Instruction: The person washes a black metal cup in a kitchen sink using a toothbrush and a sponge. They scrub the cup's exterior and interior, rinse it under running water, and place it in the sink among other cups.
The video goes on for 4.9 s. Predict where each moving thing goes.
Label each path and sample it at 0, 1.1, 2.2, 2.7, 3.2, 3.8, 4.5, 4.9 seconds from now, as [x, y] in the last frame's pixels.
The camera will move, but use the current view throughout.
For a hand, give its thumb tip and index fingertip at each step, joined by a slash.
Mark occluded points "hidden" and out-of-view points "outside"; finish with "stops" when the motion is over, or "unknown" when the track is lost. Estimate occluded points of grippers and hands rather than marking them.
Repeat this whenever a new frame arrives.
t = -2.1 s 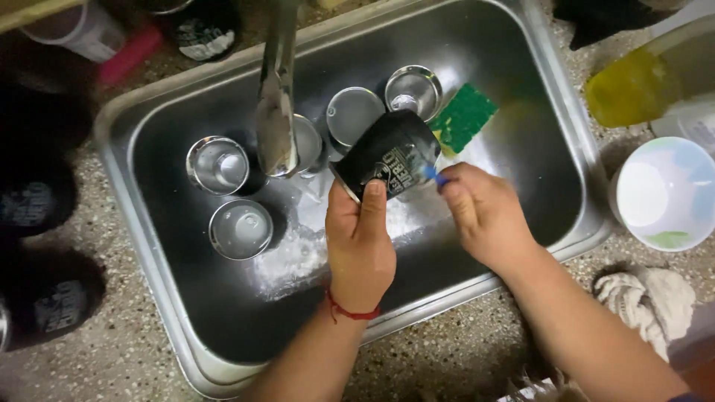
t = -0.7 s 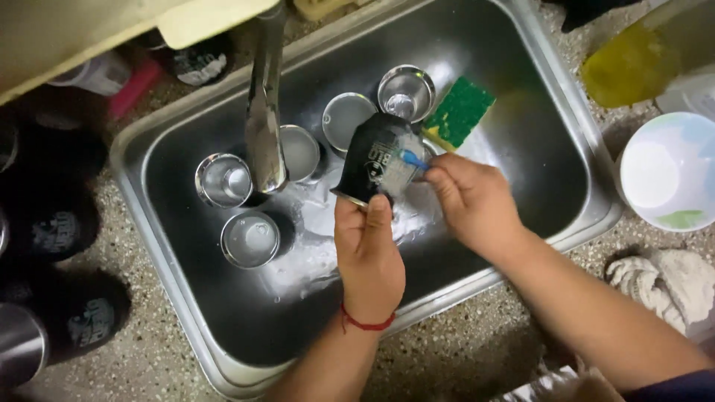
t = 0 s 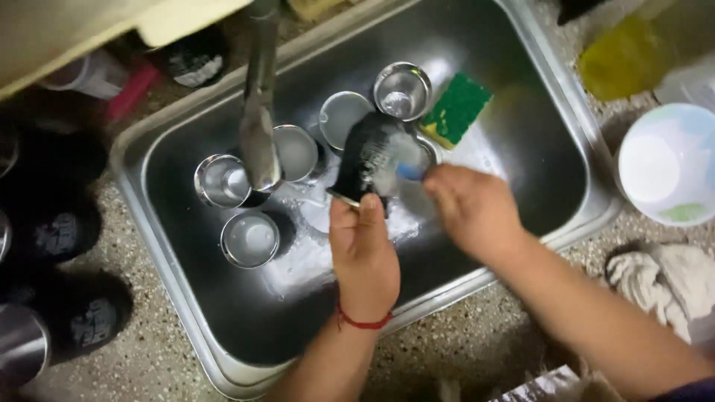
black metal cup with white lettering: [374, 160] [368, 160] [369, 153] [364, 163] [368, 154] [388, 191] [394, 226] [394, 198]
blue and yellow toothbrush: [425, 176] [414, 180] [424, 145] [403, 181] [411, 167] [425, 195] [437, 210] [461, 169]
left hand: [374, 190]/[367, 159] [377, 208]/[375, 194] [378, 202]/[378, 201] [378, 202]/[376, 203] [379, 200]/[377, 197] [361, 182]/[368, 193] [375, 177]/[365, 208] [399, 223]/[338, 139]
right hand: [427, 177]/[426, 182] [421, 176]/[419, 188] [420, 170]/[418, 178] [413, 176]/[410, 190] [417, 173]/[422, 188] [429, 185]/[445, 205] [427, 243]/[393, 156] [443, 183]/[406, 131]

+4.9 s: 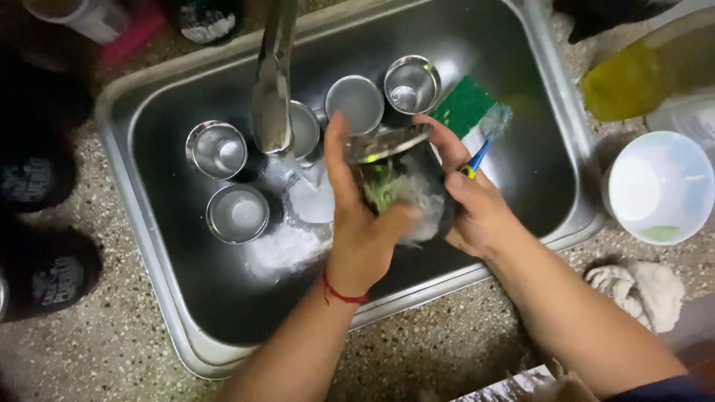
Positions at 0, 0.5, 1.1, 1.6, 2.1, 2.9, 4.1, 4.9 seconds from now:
black metal cup with white lettering: [402, 186] [389, 169] [402, 177] [398, 193] [407, 200] [411, 209] [409, 216] [413, 224]
blue and yellow toothbrush: [471, 168] [447, 102] [519, 120] [500, 142] [474, 148] [480, 155] [472, 168] [470, 158]
left hand: [411, 210]/[353, 119] [382, 172]/[360, 113] [381, 216]/[398, 168] [386, 182]/[381, 143] [407, 177]/[390, 141] [414, 185]/[409, 148] [413, 189]/[408, 158] [413, 190]/[419, 164]
right hand: [455, 178]/[419, 123] [455, 103]/[455, 47] [553, 109]/[531, 104] [528, 96]/[480, 143] [475, 129]/[471, 91] [493, 121]/[469, 145] [484, 130]/[465, 156] [470, 125]/[456, 114]

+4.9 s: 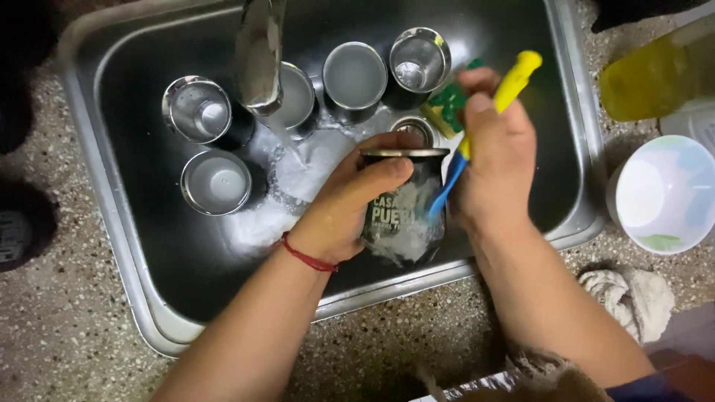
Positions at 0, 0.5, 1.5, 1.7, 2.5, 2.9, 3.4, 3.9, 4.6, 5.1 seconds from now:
black metal cup with white lettering: [403, 205] [396, 188] [388, 187] [385, 179] [394, 177] [381, 170] [378, 167] [382, 167] [384, 174] [389, 184]
blue and yellow toothbrush: [471, 140] [497, 132] [467, 168] [471, 165] [492, 134] [469, 162] [469, 162] [468, 160] [467, 164] [478, 162]
left hand: [407, 167]/[416, 142] [391, 155]/[395, 129] [386, 171]/[393, 115] [383, 162]/[383, 110] [384, 153]/[369, 117] [369, 142]/[346, 116] [370, 138]/[340, 117] [369, 141]/[344, 119] [369, 152]/[363, 109] [381, 159]/[372, 112]
right hand: [476, 102]/[463, 88] [502, 96]/[484, 111] [477, 125]/[459, 129] [489, 116]/[469, 123] [503, 102]/[478, 129] [498, 116]/[464, 137] [494, 121]/[473, 130] [486, 116]/[472, 137] [490, 119]/[463, 134] [504, 116]/[468, 129]

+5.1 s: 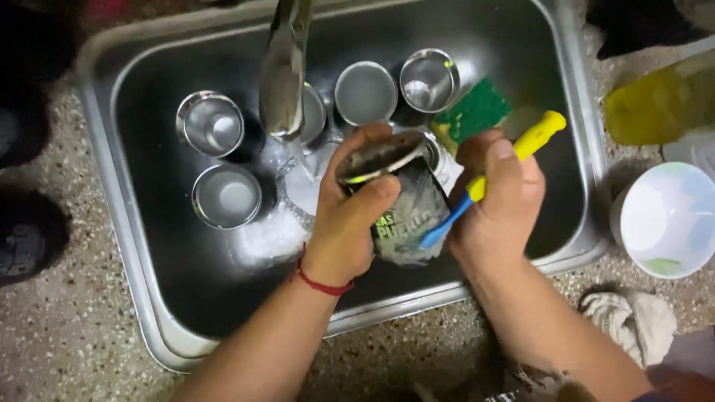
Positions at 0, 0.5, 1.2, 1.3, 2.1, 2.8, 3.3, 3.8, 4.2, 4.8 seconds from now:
black metal cup with white lettering: [399, 202] [413, 207] [409, 191] [406, 186] [470, 192] [375, 249] [437, 202] [532, 220] [490, 212] [528, 257]
blue and yellow toothbrush: [486, 182] [497, 175] [503, 149] [478, 161] [639, 272] outside [708, 371] [638, 326] [650, 258] [570, 293]
left hand: [393, 179]/[383, 131] [404, 188]/[396, 142] [403, 172]/[376, 165] [403, 172]/[372, 179] [410, 222]/[402, 221] [369, 250]/[368, 216] [401, 246]/[399, 256] [507, 225]/[503, 205] [478, 229]/[489, 214] [488, 267]/[514, 226]
right hand: [513, 139]/[477, 150] [529, 135]/[484, 155] [537, 119]/[507, 128] [513, 130]/[467, 145] [615, 240]/[611, 216] outside/[545, 330] outside/[678, 321] [697, 352]/[618, 285] [658, 294]/[611, 251] [598, 315]/[581, 298]

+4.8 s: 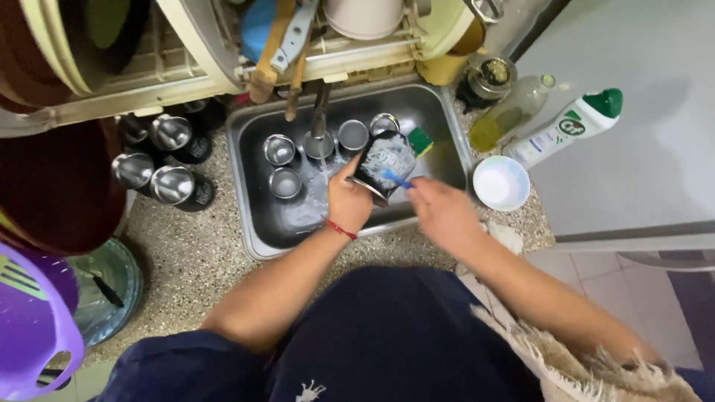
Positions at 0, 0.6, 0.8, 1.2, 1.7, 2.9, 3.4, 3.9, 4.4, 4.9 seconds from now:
black metal cup with white lettering: [384, 165] [387, 173] [398, 177] [396, 163] [387, 153] [383, 152] [383, 157] [379, 154] [378, 152] [376, 142]
blue and yellow toothbrush: [410, 186] [467, 204] [451, 195] [428, 199] [436, 164] [420, 173] [413, 155] [413, 166] [413, 166] [414, 159]
left hand: [376, 170]/[378, 155] [377, 170]/[374, 155] [380, 172]/[379, 154] [380, 163]/[382, 150] [373, 160]/[371, 138] [372, 153]/[367, 128] [379, 161]/[369, 135] [378, 160]/[367, 141] [374, 151]/[367, 141] [370, 151]/[379, 154]
right hand: [416, 191]/[416, 191] [467, 208]/[464, 209] [455, 196]/[448, 192] [434, 195]/[433, 188] [428, 180]/[429, 177] [424, 177]/[425, 175] [418, 167]/[433, 174] [417, 176]/[431, 184] [418, 171]/[431, 175] [412, 170]/[423, 173]

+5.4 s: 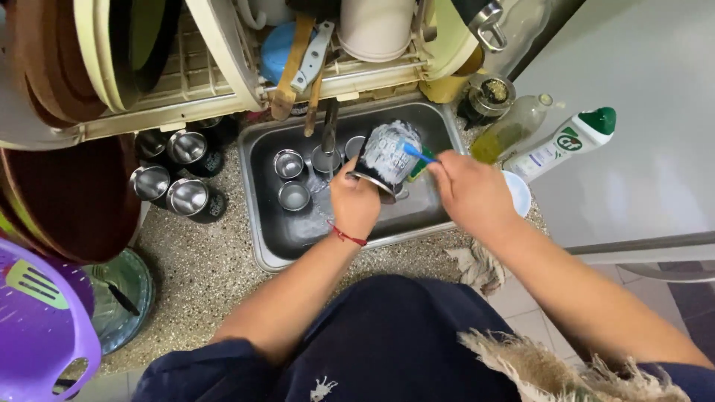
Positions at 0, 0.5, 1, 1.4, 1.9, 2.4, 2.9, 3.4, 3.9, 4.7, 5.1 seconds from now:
black metal cup with white lettering: [387, 157] [388, 162] [385, 169] [388, 176] [381, 160] [384, 161] [387, 160] [349, 178] [400, 155] [379, 173] [362, 174]
blue and yellow toothbrush: [433, 161] [415, 175] [410, 183] [419, 187] [413, 193] [423, 178] [432, 165] [395, 175] [417, 171] [417, 173] [427, 192]
left hand: [374, 165]/[381, 155] [367, 163]/[368, 142] [366, 169]/[366, 144] [380, 179]/[376, 158] [368, 177]/[372, 181] [374, 163]/[381, 170] [374, 166]/[376, 153] [343, 167]/[325, 195] [378, 171]/[376, 140] [369, 177]/[359, 156] [371, 176]/[346, 148]
right hand: [425, 177]/[437, 186] [416, 177]/[434, 191] [417, 180]/[433, 192] [421, 187]/[436, 197] [415, 192]/[431, 200] [422, 185]/[436, 190] [433, 171]/[446, 175] [400, 186]/[406, 193] [426, 183]/[429, 187] [418, 180]/[436, 193] [429, 195]/[438, 202]

